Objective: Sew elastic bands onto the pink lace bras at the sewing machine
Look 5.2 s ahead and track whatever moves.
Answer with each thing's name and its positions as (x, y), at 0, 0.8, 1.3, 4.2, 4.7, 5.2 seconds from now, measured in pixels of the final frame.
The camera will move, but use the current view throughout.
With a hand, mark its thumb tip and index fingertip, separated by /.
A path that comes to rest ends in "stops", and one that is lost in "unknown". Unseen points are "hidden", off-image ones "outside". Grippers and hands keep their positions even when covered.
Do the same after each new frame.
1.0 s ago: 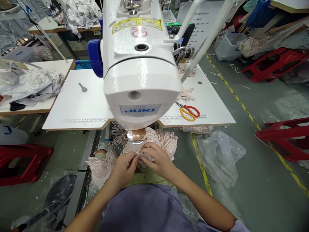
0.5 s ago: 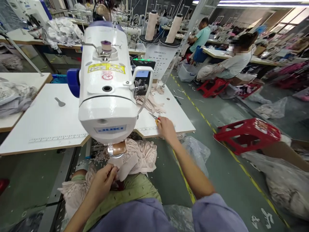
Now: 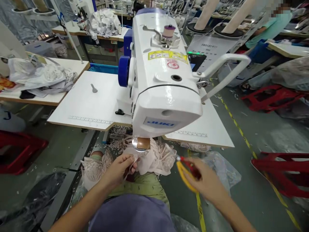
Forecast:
red and yellow scissors: (186, 170) (161, 178) (148, 175) hidden hidden (191, 113)
left hand: (137, 156)/(135, 165) (136, 160)/(133, 169) (135, 157)/(134, 167) (139, 155)/(141, 143) (139, 153)/(141, 141) (135, 154)/(140, 140)
right hand: (185, 166)/(184, 158) (162, 182)/(159, 173) (150, 181)/(148, 169) unknown

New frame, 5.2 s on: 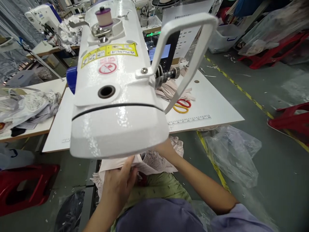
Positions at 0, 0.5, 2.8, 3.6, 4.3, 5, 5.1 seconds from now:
pink lace bra: (147, 162) (146, 160) (176, 155) (152, 157) (163, 149) stops
pink lace bra: (104, 191) (104, 191) (104, 191) (104, 191) (138, 211) (166, 183) (168, 177)
left hand: (134, 168)/(134, 151) (137, 167)/(138, 151) (141, 163)/(136, 151) (120, 160)/(120, 156) (124, 212)/(126, 226) (154, 169)/(155, 167) (158, 170)/(159, 171)

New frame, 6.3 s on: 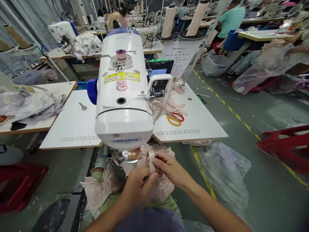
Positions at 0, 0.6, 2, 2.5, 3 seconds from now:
pink lace bra: (158, 182) (148, 169) (141, 180) (142, 179) (147, 169)
pink elastic strap: (152, 161) (136, 158) hidden hidden hidden
left hand: (155, 173)/(158, 181) (130, 163)/(131, 154) (133, 157)/(140, 157) (133, 159)/(138, 152) (131, 160)/(137, 157)
right hand: (152, 157)/(149, 159) (139, 138)/(138, 140) unknown

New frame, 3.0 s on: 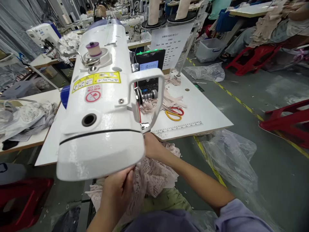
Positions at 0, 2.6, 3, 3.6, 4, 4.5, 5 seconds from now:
pink lace bra: (150, 179) (145, 179) (138, 182) (136, 182) (140, 189) (141, 197) outside
pink elastic strap: hidden hidden hidden hidden (131, 164) outside (205, 191)
left hand: (131, 172)/(137, 166) (120, 170)/(123, 176) (118, 168)/(115, 186) (119, 168)/(125, 168) (126, 172)/(123, 172) (127, 188)/(127, 202) outside

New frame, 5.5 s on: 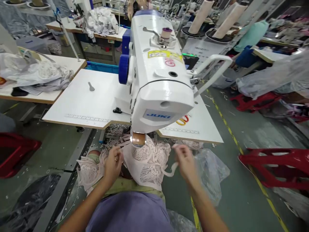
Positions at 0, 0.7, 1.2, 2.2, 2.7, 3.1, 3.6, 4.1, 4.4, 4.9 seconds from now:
pink lace bra: (145, 169) (143, 181) (147, 176) (142, 182) (140, 178) (145, 173) (149, 175) (148, 173) (148, 172) (152, 159)
pink elastic strap: (170, 171) (145, 168) (149, 165) (140, 171) (141, 168) (144, 160) (150, 162) (150, 162) (146, 158) (144, 138)
left hand: (121, 153)/(122, 149) (141, 169)/(141, 174) (140, 171)/(144, 172) (140, 167)/(139, 171) (138, 163)/(139, 167) (138, 161)/(141, 162) (143, 164)/(147, 164) (144, 161)/(145, 164) (144, 158)/(139, 164) (129, 145)/(139, 141)
right hand: (180, 148)/(181, 150) (144, 172)/(145, 169) (150, 166)/(150, 170) (142, 173)/(140, 177) (143, 170)/(138, 171) (148, 157)/(148, 163) (149, 164)/(146, 167) (148, 164)/(146, 166) (149, 160)/(146, 161) (145, 137)/(151, 143)

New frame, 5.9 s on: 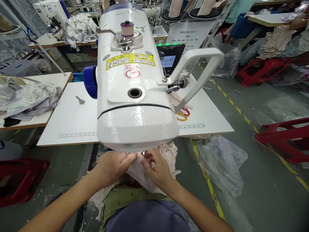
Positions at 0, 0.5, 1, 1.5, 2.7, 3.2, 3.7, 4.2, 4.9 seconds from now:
red and yellow scissors: (182, 114) (182, 114) (182, 114) (182, 114) (182, 114) (182, 114) (182, 114) (180, 111) (189, 173)
pink lace bra: (145, 173) (157, 172) (162, 174) (160, 172) (128, 203) (145, 188) (142, 189) (156, 182) (148, 189)
pink elastic strap: hidden hidden hidden hidden (118, 173) (128, 172) (126, 171) (142, 181) (137, 185)
left hand: (122, 159)/(133, 154) (132, 160)/(136, 154) (131, 158)/(136, 155) (130, 159)/(134, 155) (109, 184)/(111, 193) (121, 171)/(126, 172) (125, 174)/(130, 173) (133, 172)/(129, 182) (131, 171)/(135, 181)
right hand: (143, 158)/(140, 148) (143, 146)/(135, 142) (141, 142)/(134, 141) (140, 145)/(134, 137) (115, 184)/(111, 166) (125, 183)/(124, 181) (128, 173)/(124, 169) (184, 114)/(181, 108) (190, 171)/(187, 162)

